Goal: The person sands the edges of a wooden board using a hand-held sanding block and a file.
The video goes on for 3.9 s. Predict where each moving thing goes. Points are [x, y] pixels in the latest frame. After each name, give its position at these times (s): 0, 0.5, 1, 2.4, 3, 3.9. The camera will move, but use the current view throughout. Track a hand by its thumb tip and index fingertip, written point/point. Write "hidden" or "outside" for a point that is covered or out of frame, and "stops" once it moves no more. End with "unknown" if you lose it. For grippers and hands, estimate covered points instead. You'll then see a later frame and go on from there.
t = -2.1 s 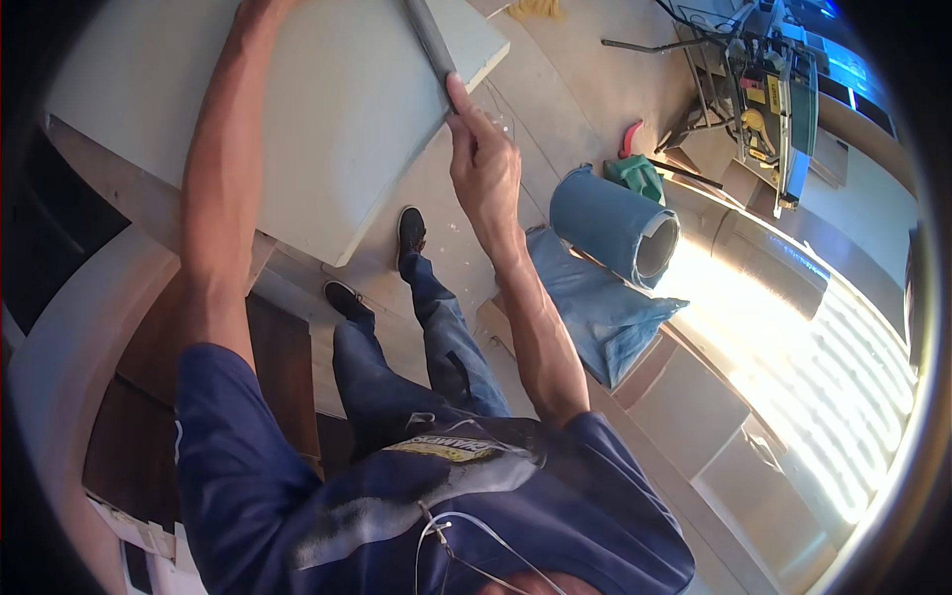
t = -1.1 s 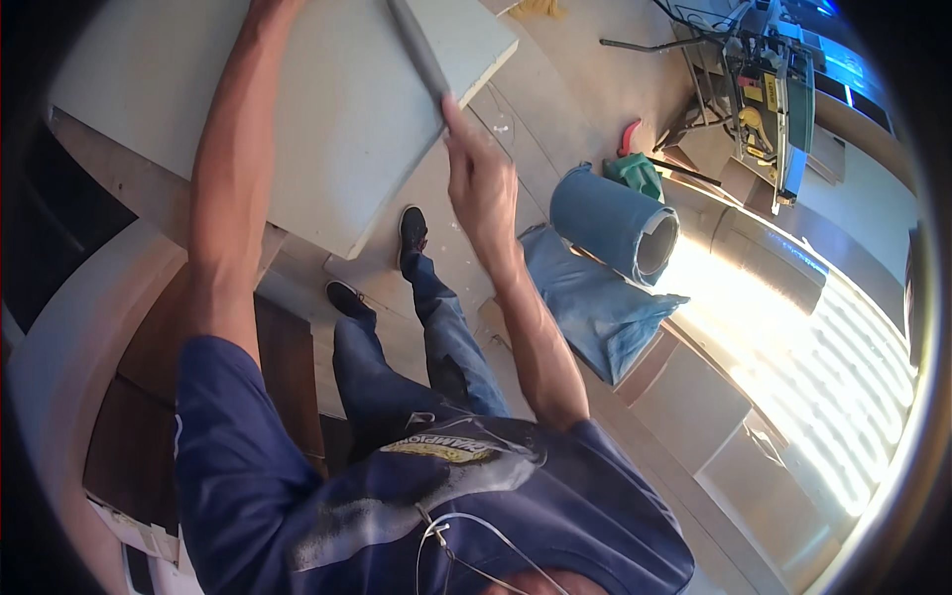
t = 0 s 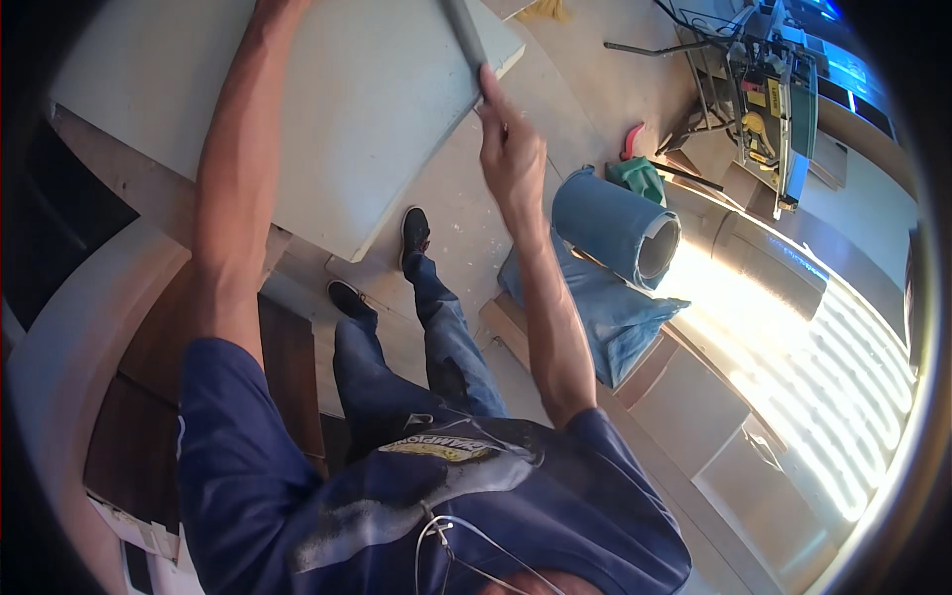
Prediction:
metal hand file: [473, 48] [456, 71] [460, 97] [428, 73] [417, 102] [400, 144]
right hand: [480, 128]/[478, 90] [478, 154]/[472, 113] [484, 160]/[484, 123] [455, 187]/[450, 143] [443, 185]/[439, 142] [436, 213]/[428, 173]

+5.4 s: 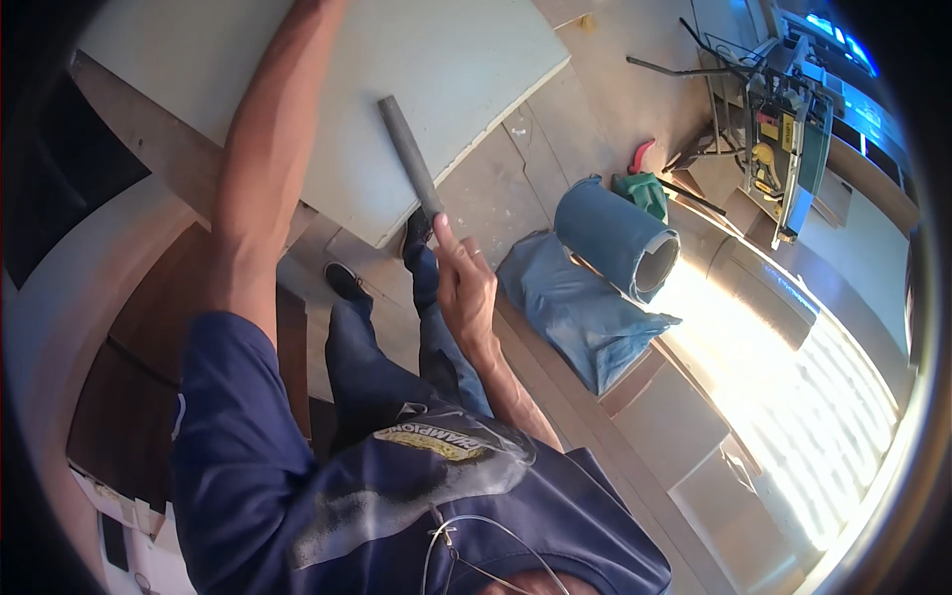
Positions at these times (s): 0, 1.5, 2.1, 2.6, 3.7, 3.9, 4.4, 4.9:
metal hand file: [421, 178] [534, 262] [628, 195] [561, 244] [677, 218] [655, 217] [584, 305] [644, 316]
pale laminated wooden board: [335, 71] outside outside [275, 2] [284, 23] stops
left hand: outside [416, 99]/[412, 42] [427, 209]/[428, 170] [404, 143]/[404, 127] [648, 228]/[631, 207] [634, 238]/[618, 211] [699, 371]/[712, 354] [634, 391]/[655, 367]
right hand: [446, 237]/[439, 198] [527, 296]/[538, 272] [603, 237]/[621, 214] [545, 292]/[565, 263] [603, 270]/[654, 254] [599, 280]/[645, 261] [636, 286]/[655, 267] [683, 319]/[683, 310]

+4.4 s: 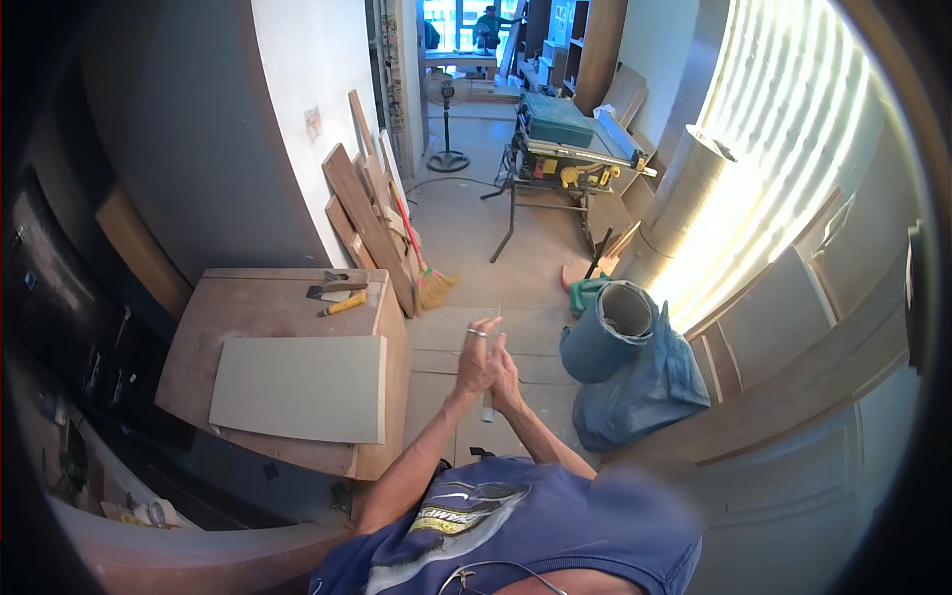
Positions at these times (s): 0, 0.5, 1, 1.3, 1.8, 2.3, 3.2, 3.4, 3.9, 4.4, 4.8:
metal hand file: [489, 390] [556, 351] [542, 408] [543, 414] [543, 424] [532, 412] [512, 392] [502, 406] [524, 394] [498, 404] [467, 397]
pale laminated wooden board: [297, 388] [297, 388] [297, 388] [297, 388] [297, 388] [297, 388] [314, 363] [305, 372] [312, 371] [283, 399] [286, 397]
left hand: [502, 336]/[502, 324] [517, 383]/[520, 362] [487, 380]/[486, 364] [438, 393]/[435, 380] [543, 435]/[546, 422] [422, 392]/[408, 377] [395, 415]/[375, 404] [383, 424]/[364, 415] [386, 420]/[372, 409] [375, 400]/[374, 399] [380, 393]/[377, 392]
right hand: [484, 356]/[498, 338] [566, 321]/[574, 316] [548, 423]/[549, 418] [534, 492]/[534, 492] [537, 436]/[539, 432] [533, 450]/[534, 449] [513, 402]/[512, 398] [508, 413]/[508, 408] [524, 403]/[523, 406] [508, 406]/[512, 410] [535, 407]/[539, 409]

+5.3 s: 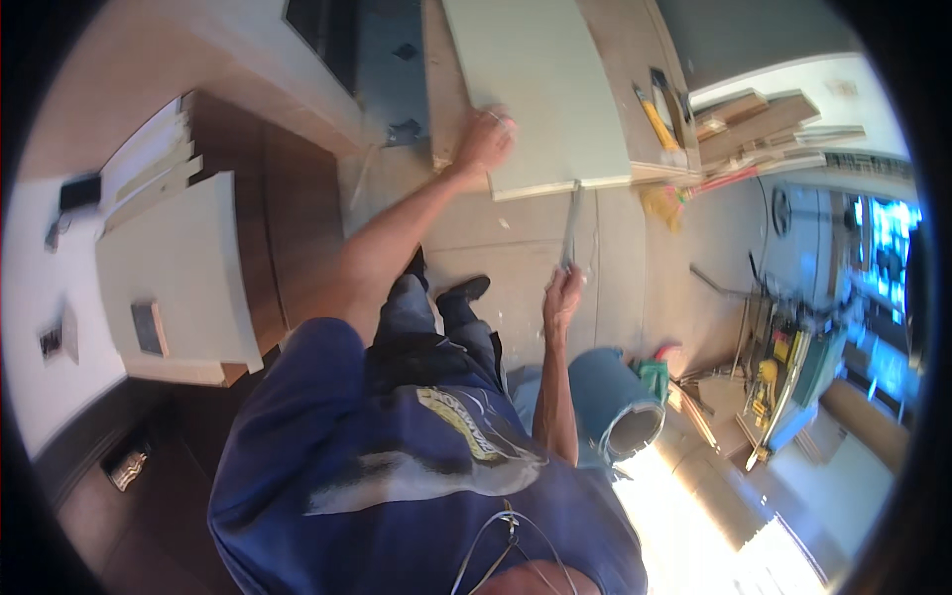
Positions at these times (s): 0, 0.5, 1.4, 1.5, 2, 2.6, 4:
metal hand file: [571, 238] [506, 227] [521, 179] [509, 188] [514, 179] [506, 186] [497, 197]
pale laminated wooden board: [535, 82] [553, 124] [537, 137] [542, 140] [537, 158] [531, 156] [533, 140]
left hand: [506, 136]/[507, 126] [500, 93]/[495, 67] [493, 89]/[492, 67] [493, 88]/[492, 67] stops
right hand: [554, 270]/[560, 263] [503, 252]/[510, 249] [509, 215]/[514, 218] [501, 219]/[507, 223] [503, 211]/[512, 214] [505, 215]/[512, 219] [495, 228]/[501, 229]

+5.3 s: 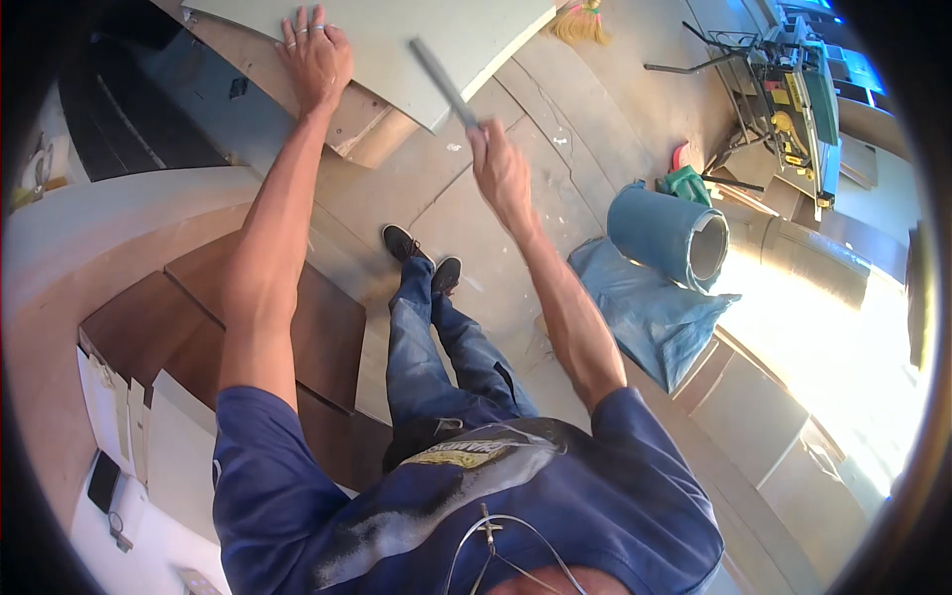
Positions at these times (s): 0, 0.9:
metal hand file: [452, 97] [466, 58]
right hand: [473, 128]/[484, 125] [479, 105]/[489, 102]

